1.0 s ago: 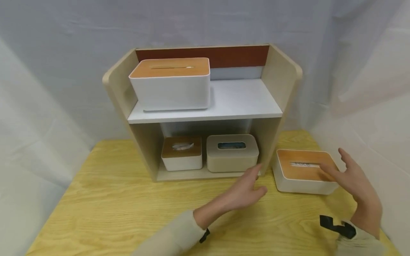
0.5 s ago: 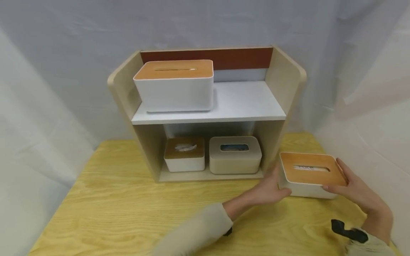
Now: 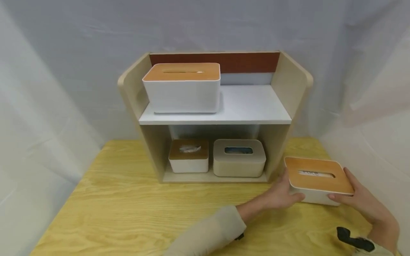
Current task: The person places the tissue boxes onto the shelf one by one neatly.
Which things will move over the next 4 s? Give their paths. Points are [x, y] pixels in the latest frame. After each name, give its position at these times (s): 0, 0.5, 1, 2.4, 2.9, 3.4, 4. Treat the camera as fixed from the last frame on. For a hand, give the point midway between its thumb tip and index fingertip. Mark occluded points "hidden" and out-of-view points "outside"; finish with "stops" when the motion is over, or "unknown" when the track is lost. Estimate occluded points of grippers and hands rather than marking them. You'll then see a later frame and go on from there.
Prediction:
white tissue box with wooden lid: [317, 180] [318, 180] [319, 182] [321, 184] [306, 180] [290, 173] [278, 159]
left hand: [286, 178] [284, 176] [283, 176] [278, 182] [261, 178] [244, 174] [230, 163]
right hand: [329, 176] [327, 177] [331, 179] [342, 188] [330, 183] [317, 179] [310, 168]

